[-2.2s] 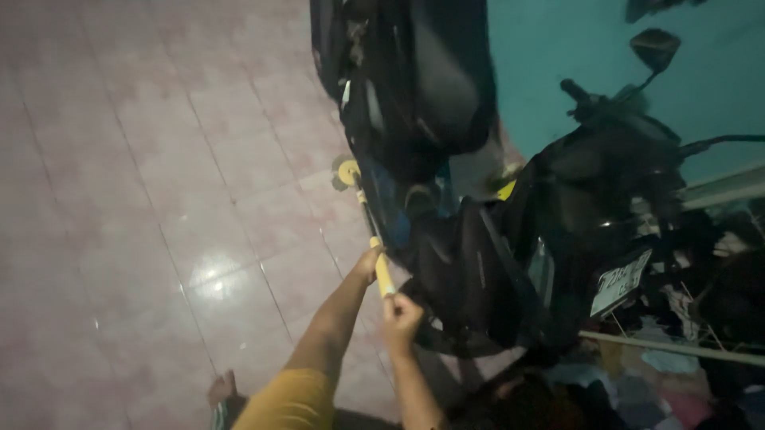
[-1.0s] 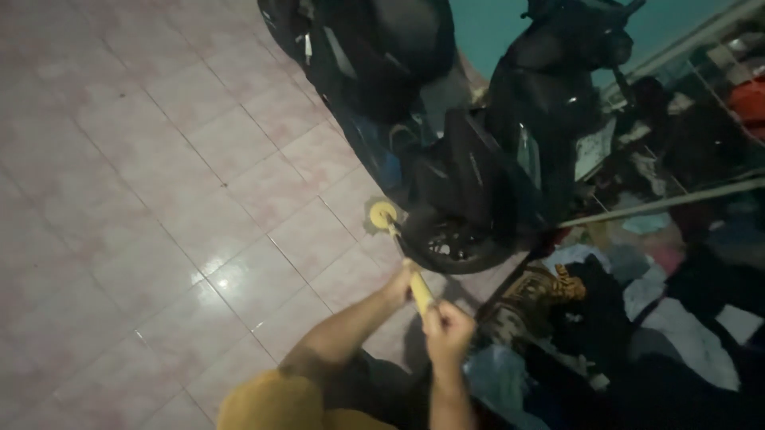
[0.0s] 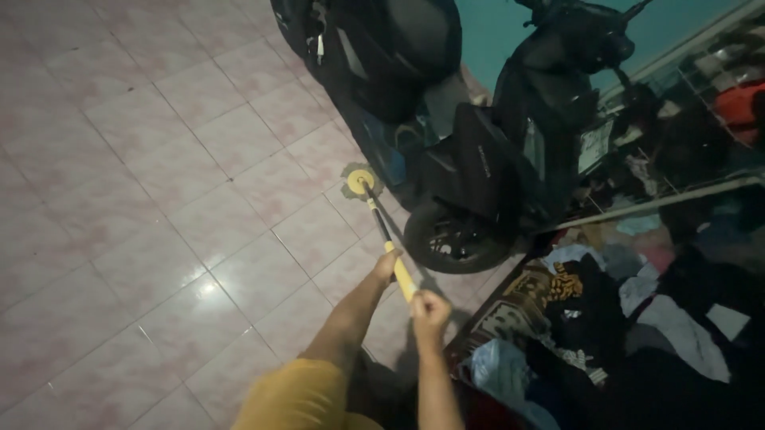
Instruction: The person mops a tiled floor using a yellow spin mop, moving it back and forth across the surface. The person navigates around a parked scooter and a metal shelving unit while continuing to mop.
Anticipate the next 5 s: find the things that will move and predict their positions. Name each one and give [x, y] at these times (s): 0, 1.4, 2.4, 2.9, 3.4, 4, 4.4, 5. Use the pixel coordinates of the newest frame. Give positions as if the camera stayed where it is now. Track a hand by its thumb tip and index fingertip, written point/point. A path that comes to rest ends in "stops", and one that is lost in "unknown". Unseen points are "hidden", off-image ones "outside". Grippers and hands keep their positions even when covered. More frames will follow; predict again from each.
yellow spin mop: [382, 227] [402, 217] [403, 238] [395, 237] [411, 283] [351, 275] [366, 306] [350, 313]
left hand: [405, 247]/[409, 256] [426, 226]/[434, 231] [427, 235]/[435, 237] [415, 226]/[423, 228] [423, 256]/[431, 262] [370, 257]/[379, 259] [379, 276]/[385, 276] [361, 281]/[369, 277]
right hand: [419, 300]/[415, 309] [472, 266]/[474, 278] [498, 252]/[507, 265] [492, 239]/[503, 252] [507, 262]/[527, 276] [434, 287]/[448, 299] [449, 307]/[472, 316] [433, 305]/[451, 315]

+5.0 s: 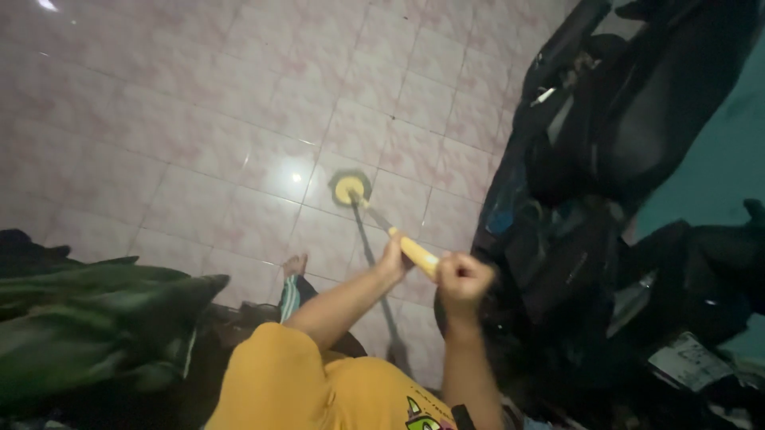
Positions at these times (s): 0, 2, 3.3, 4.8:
yellow spin mop: [382, 222] [351, 185] [270, 100] [251, 99]
left hand: [405, 230]/[411, 236] [401, 184]/[400, 190] [318, 101]/[321, 111] [295, 89]/[303, 99]
right hand: [447, 253]/[449, 275] [462, 193]/[458, 201] [362, 97]/[370, 103] [337, 26]/[336, 37]

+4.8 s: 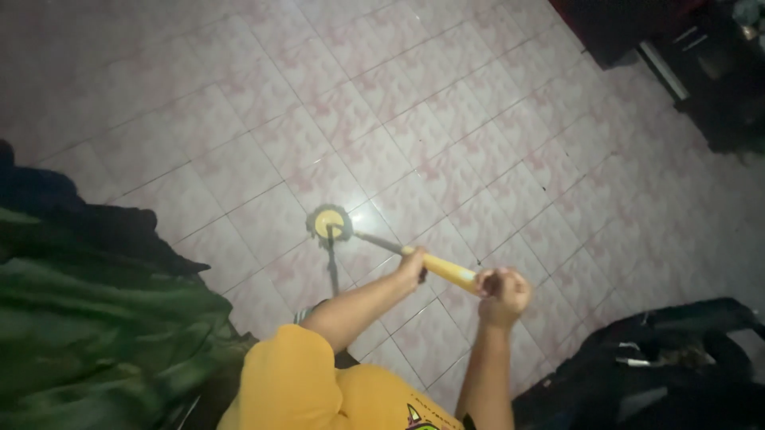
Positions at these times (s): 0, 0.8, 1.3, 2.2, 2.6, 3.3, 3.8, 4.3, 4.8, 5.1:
yellow spin mop: [388, 245] [341, 190] [289, 120] [296, 109] [290, 82] [299, 83] [260, 24] outside [231, 10] outside
left hand: [426, 244]/[426, 255] [381, 190]/[382, 200] [332, 131]/[337, 142] [341, 131]/[342, 144] [324, 106]/[327, 122] [337, 98]/[338, 111] [306, 46]/[300, 57] [272, 22]/[272, 32] [299, 43]/[295, 51] [253, 26]/[254, 37]
right hand: [506, 272]/[498, 279] [435, 193]/[428, 212] [369, 129]/[359, 136] [365, 121]/[354, 126] [336, 123]/[326, 129] [372, 99]/[361, 106] [327, 37]/[318, 44] outside/[277, 6] outside outside

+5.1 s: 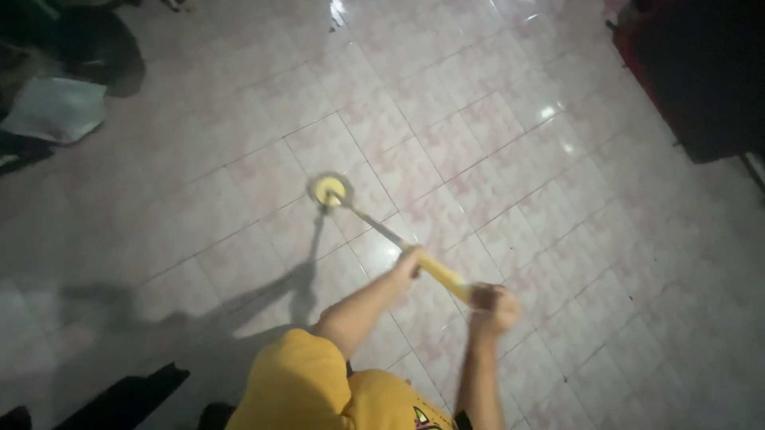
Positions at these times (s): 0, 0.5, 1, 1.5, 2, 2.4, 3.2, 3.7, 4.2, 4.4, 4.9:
yellow spin mop: [390, 234] [414, 230] [381, 151] [417, 160] [371, 125] [348, 129] [329, 167] [239, 108] [208, 20] [205, 6] outside
left hand: [427, 242]/[425, 249] [451, 238]/[451, 251] [415, 156]/[414, 166] [451, 173]/[453, 183] [411, 149]/[413, 164] [392, 155]/[393, 167] [371, 192]/[369, 205] [284, 145]/[280, 158] [203, 43]/[214, 61] [222, 47]/[225, 61] [219, 37]/[214, 45]
right hand: [501, 292]/[493, 310] [520, 270]/[505, 284] [449, 202]/[437, 207] [536, 182]/[525, 193] [474, 150]/[458, 163] [455, 146]/[442, 160] [432, 207]/[421, 205] [243, 136]/[231, 152] [171, 61]/[173, 69] [172, 32]/[165, 42] outside/[103, 1]

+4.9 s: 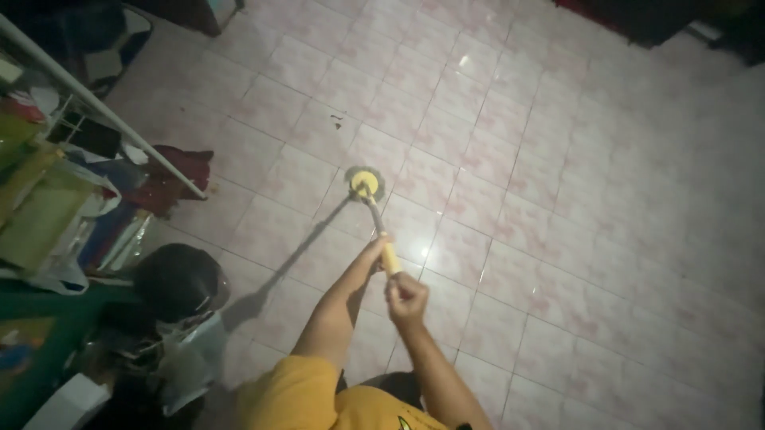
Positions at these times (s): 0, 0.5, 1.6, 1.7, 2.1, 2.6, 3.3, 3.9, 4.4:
yellow spin mop: [378, 222] [361, 248] [315, 194] [312, 198] [302, 230] [308, 183] [297, 151] [229, 113] [209, 110]
left hand: [397, 233]/[396, 242] [387, 252]/[392, 258] [340, 211]/[350, 214] [335, 215]/[348, 213] [330, 240]/[345, 233] [336, 191]/[339, 192] [321, 155]/[329, 160] [257, 114]/[265, 117] [247, 124]/[252, 123]
right hand: [396, 281]/[392, 291] [411, 274]/[399, 282] [326, 245]/[327, 253] [329, 244]/[328, 256] [337, 257]/[333, 272] [343, 204]/[340, 223] [335, 155]/[338, 176] [259, 138]/[261, 149] [232, 88]/[234, 108]

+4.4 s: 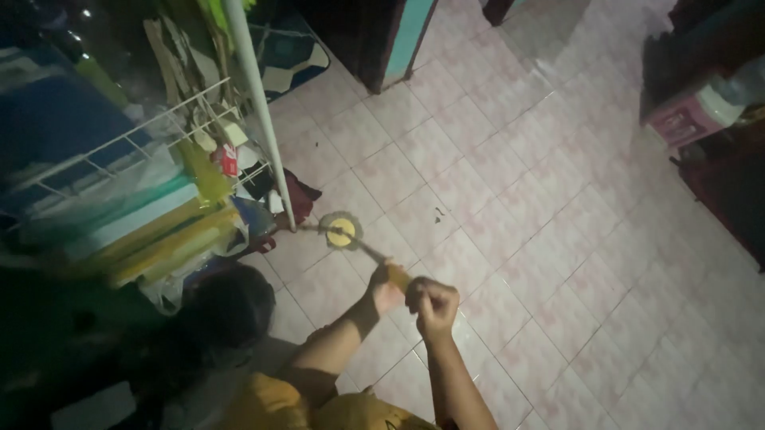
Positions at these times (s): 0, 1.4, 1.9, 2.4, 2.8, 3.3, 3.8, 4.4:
yellow spin mop: [375, 256] [338, 185] [299, 122] [309, 149] [304, 139] [369, 180] [361, 188] [442, 310]
left hand: [392, 262]/[395, 258] [359, 198]/[364, 203] [314, 137]/[324, 141] [328, 160]/[335, 161] [324, 148]/[332, 150] [394, 193]/[398, 198] [382, 207]/[387, 215] [450, 308]/[452, 322]
right hand: [422, 286]/[413, 302] [388, 207]/[386, 226] [336, 153]/[336, 162] [355, 174]/[353, 184] [344, 164]/[338, 175] [419, 208]/[410, 220] [390, 245]/[383, 256] [506, 397]/[490, 404]

